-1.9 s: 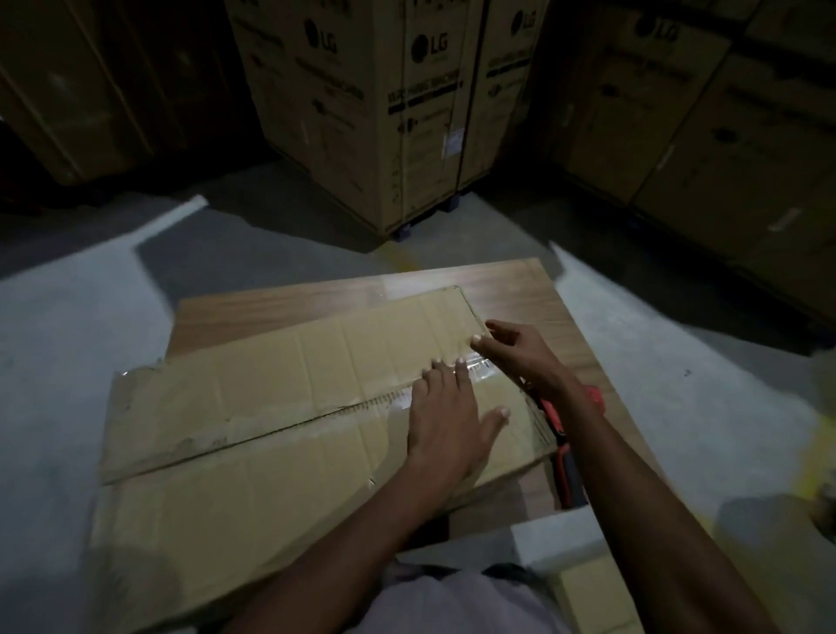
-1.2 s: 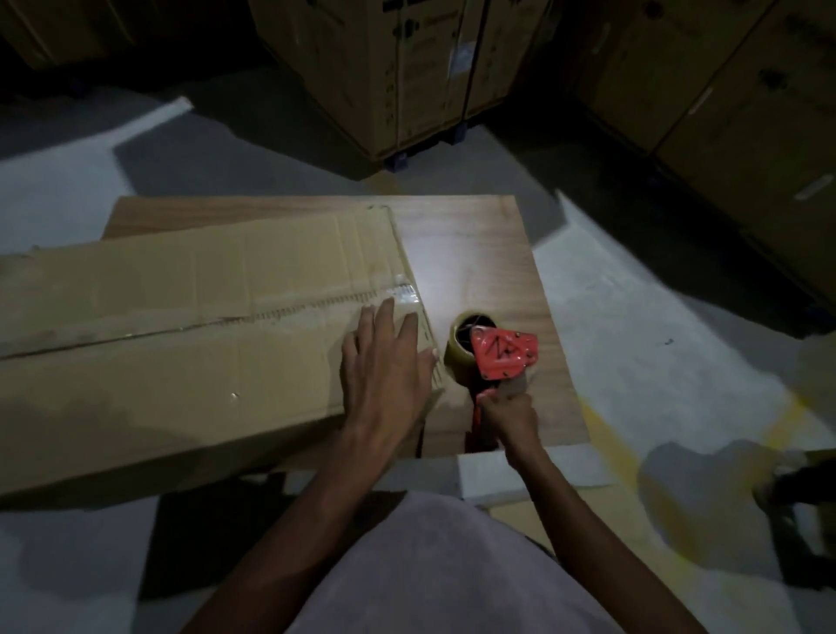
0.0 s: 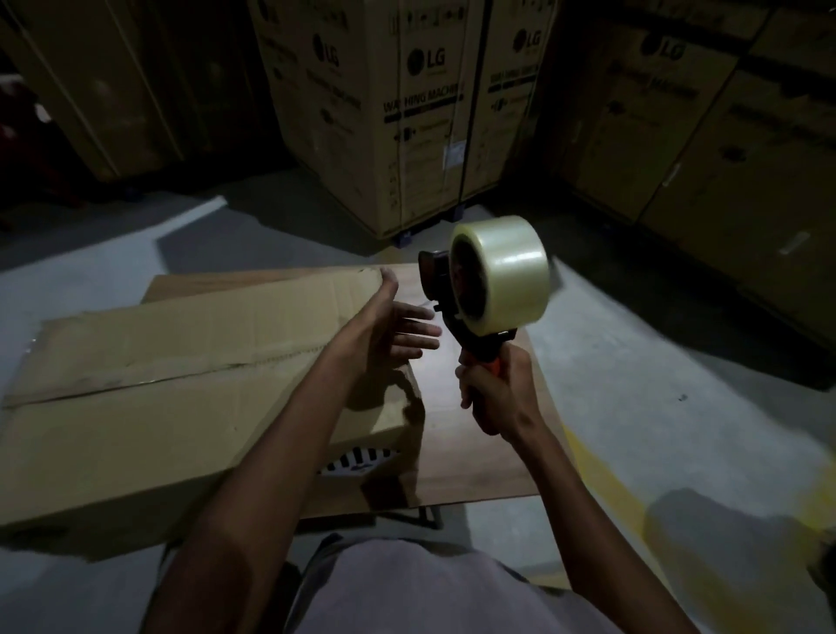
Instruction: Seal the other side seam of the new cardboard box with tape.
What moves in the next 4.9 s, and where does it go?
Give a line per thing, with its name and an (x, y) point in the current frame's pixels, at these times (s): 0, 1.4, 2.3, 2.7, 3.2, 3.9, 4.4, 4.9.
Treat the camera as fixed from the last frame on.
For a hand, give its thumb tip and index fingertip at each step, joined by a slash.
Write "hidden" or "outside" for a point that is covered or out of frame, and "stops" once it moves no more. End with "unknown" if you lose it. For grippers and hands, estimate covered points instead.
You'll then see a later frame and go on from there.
long taped cardboard box: (202, 399) (202, 399) (202, 399) (202, 399) (202, 399) (221, 372) (212, 372) (203, 375)
red tape dispenser with tape roll: (483, 301) (384, 243) (391, 234) (393, 248) (391, 262) (390, 264) (385, 264) (393, 300)
left hand: (387, 266)/(433, 321) (374, 245)/(381, 254) (387, 248)/(383, 260) (389, 247)/(386, 249) (386, 263)/(383, 265) (384, 259)/(375, 262) (378, 270)/(381, 268) (382, 277)/(378, 278)
right hand: (461, 368)/(461, 369) (387, 324)/(391, 322) (397, 300)/(400, 320) (404, 308)/(405, 328) (400, 317)/(399, 339) (400, 317)/(398, 340) (397, 318)/(399, 345) (409, 360)/(411, 385)

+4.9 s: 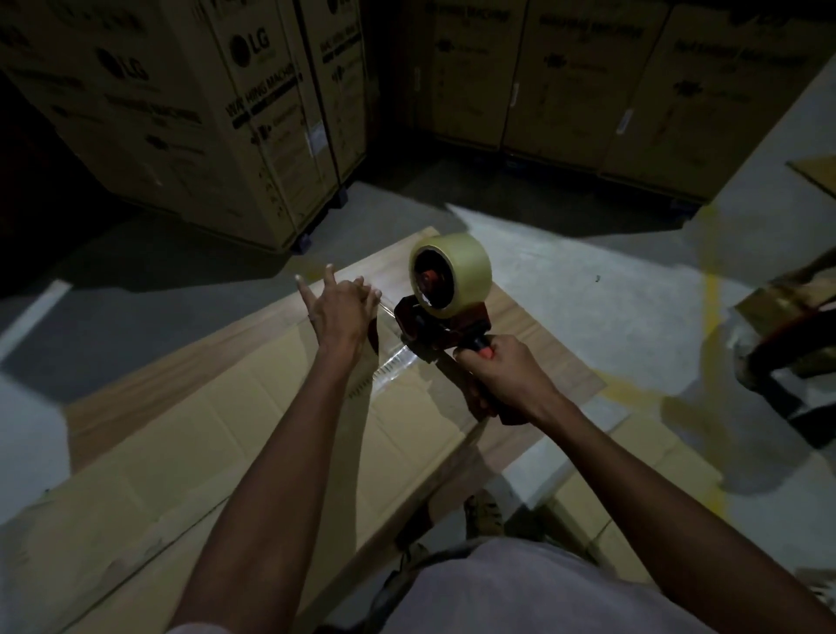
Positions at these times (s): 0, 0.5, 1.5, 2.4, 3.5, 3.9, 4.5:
long taped cardboard box: (242, 477) (257, 499) (372, 546) (393, 597) (437, 633) outside outside
red tape dispenser with tape roll: (447, 303) (451, 303) (487, 324) (530, 358) (568, 423) (542, 416) (600, 403)
left hand: (374, 287)/(364, 290) (391, 305)/(381, 311) (404, 316)/(396, 333) (430, 337)/(414, 336) (457, 358)/(443, 346) (475, 404)/(481, 369) (505, 398)/(469, 361)
right hand: (460, 353)/(474, 373) (458, 350)/(473, 369) (495, 374)/(506, 396) (539, 414)/(556, 430) (597, 485)/(612, 494) (576, 477)/(580, 471) (591, 447)/(603, 476)

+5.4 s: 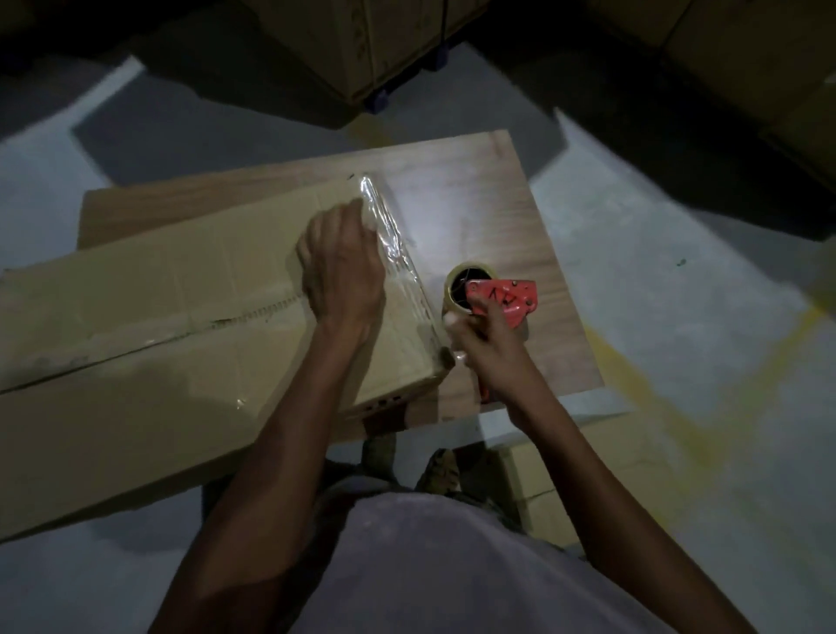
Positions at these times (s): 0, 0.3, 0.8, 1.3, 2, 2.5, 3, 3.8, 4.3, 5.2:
long taped cardboard box: (209, 340) (207, 334) (201, 334) (193, 336) (189, 336) (194, 337) (188, 334) (198, 333) (183, 345) (186, 353)
left hand: (364, 225)/(354, 207) (353, 232)/(326, 199) (352, 227)/(319, 193) (352, 226)/(323, 193) (351, 226)/(322, 192) (353, 229)/(326, 196) (349, 224)/(322, 189) (356, 233)/(328, 198) (351, 231)/(324, 193) (266, 287)/(266, 257)
right hand: (445, 318)/(462, 300) (378, 253)/(441, 204) (348, 184)/(409, 131) (373, 151)/(378, 141) (416, 249)/(399, 259) (436, 323)/(431, 334) (359, 175)/(364, 189) (392, 230)/(400, 239) (409, 275)/(418, 264) (449, 362)/(453, 356)

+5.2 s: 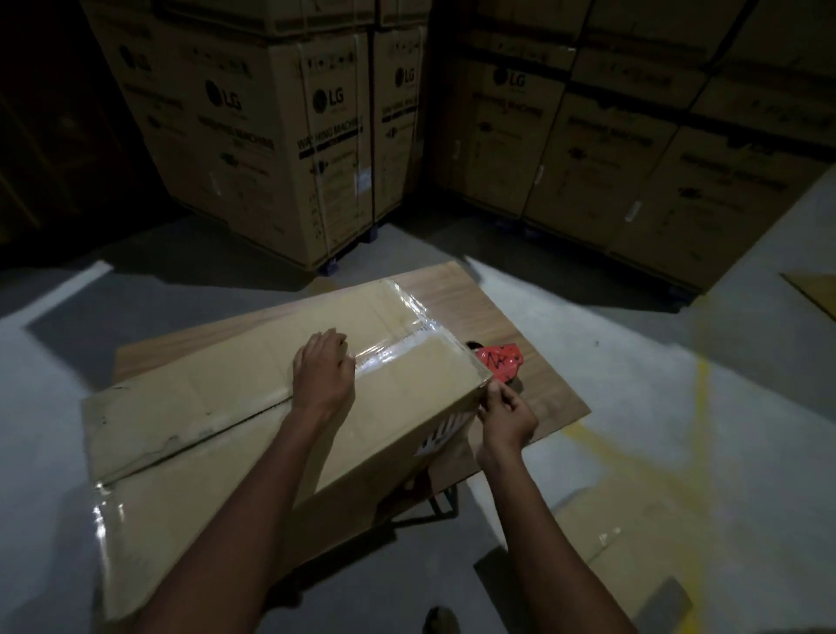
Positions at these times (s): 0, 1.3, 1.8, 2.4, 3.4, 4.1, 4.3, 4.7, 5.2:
long taped cardboard box: (281, 425) (288, 425) (290, 422) (281, 415) (280, 428) outside outside outside hidden
left hand: (349, 355)/(344, 336) (346, 362)/(343, 347) (346, 363)/(344, 349) (344, 357)/(343, 342) (233, 399)/(178, 359) outside outside outside unknown
right hand: (489, 388)/(489, 386) (476, 366)/(475, 372) (458, 365)/(448, 366) (469, 370)/(456, 377) (339, 432)/(360, 430) outside outside outside unknown

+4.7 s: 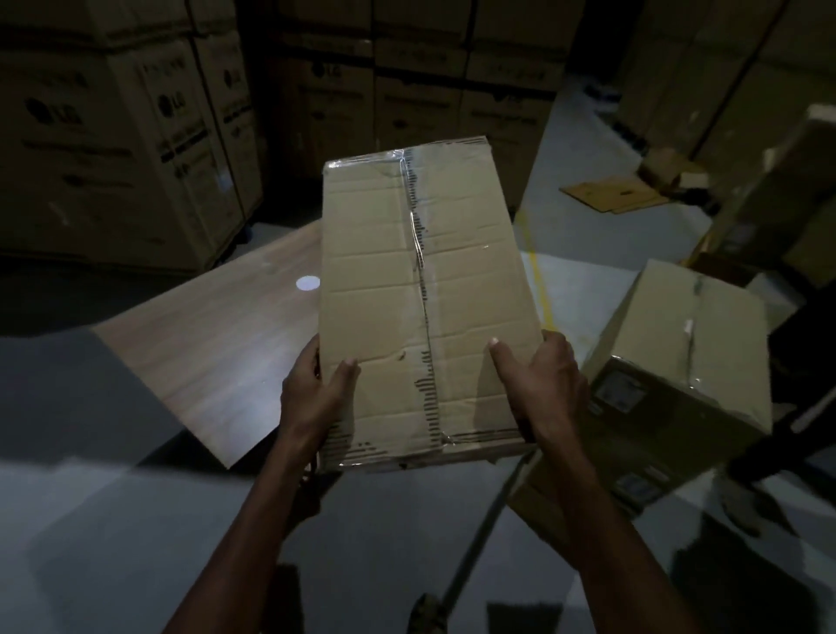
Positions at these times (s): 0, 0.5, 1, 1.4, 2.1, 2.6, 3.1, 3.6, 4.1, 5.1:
long taped cardboard box: (422, 301) (547, 281) (753, 299) (802, 304) (815, 312) (809, 298) (795, 396) stops
smaller plain cardboard box: (516, 364) (516, 364) (516, 364) (516, 364) (516, 364) (516, 364) (516, 364) (516, 364) (510, 367) (528, 274)
left hand: (353, 357)/(341, 333) (439, 320)/(425, 288) (643, 278)/(633, 249) (722, 282)/(701, 271) (732, 286)/(703, 252) (726, 258)/(705, 248) (518, 258)/(513, 261) (482, 347)/(472, 348) (482, 366)/(470, 367) (462, 282)/(450, 279)
right hand: (495, 333)/(535, 338) (628, 341)/(674, 357) outside outside outside (829, 307)/outside (563, 250)/(562, 248) (519, 370)/(532, 384) (516, 381)/(531, 397) (547, 320)/(560, 327)

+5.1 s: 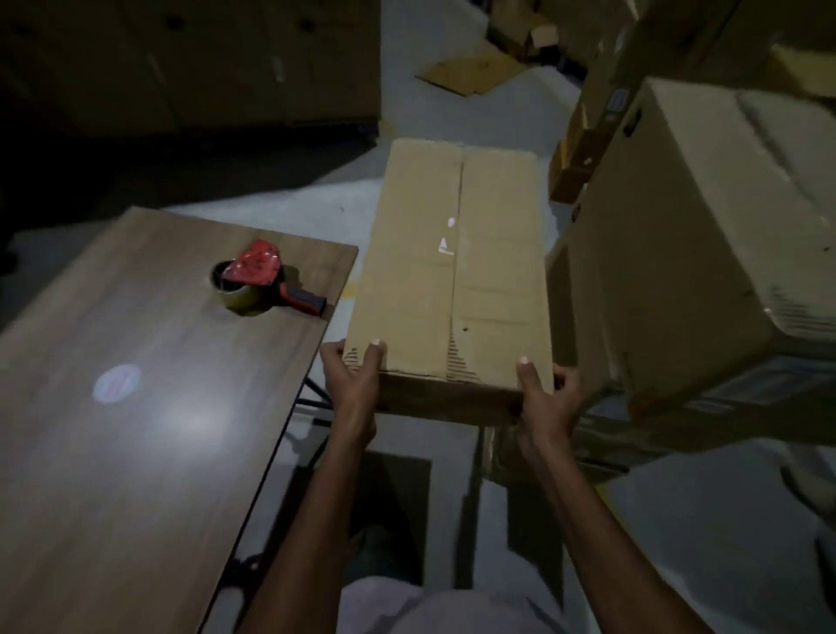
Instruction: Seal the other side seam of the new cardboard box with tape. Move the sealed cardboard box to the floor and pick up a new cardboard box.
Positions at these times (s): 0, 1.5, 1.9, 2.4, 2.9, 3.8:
red tape dispenser with tape roll: (257, 277) (257, 277) (252, 273) (254, 280) (214, 244) (45, 228)
smaller plain cardboard box: (455, 268) (41, 426) (51, 393) (58, 374) (74, 346) (76, 336)
left hand: (376, 343)/(353, 344) (116, 434)/outside (180, 327)/(110, 338) (176, 312)/(121, 330) (181, 283)/(126, 306) outside
right hand: (520, 360)/(541, 367) (217, 309)/(215, 304) (241, 283)/(239, 285) (279, 305)/(289, 281) (244, 268)/(257, 271) (101, 269)/(121, 277)

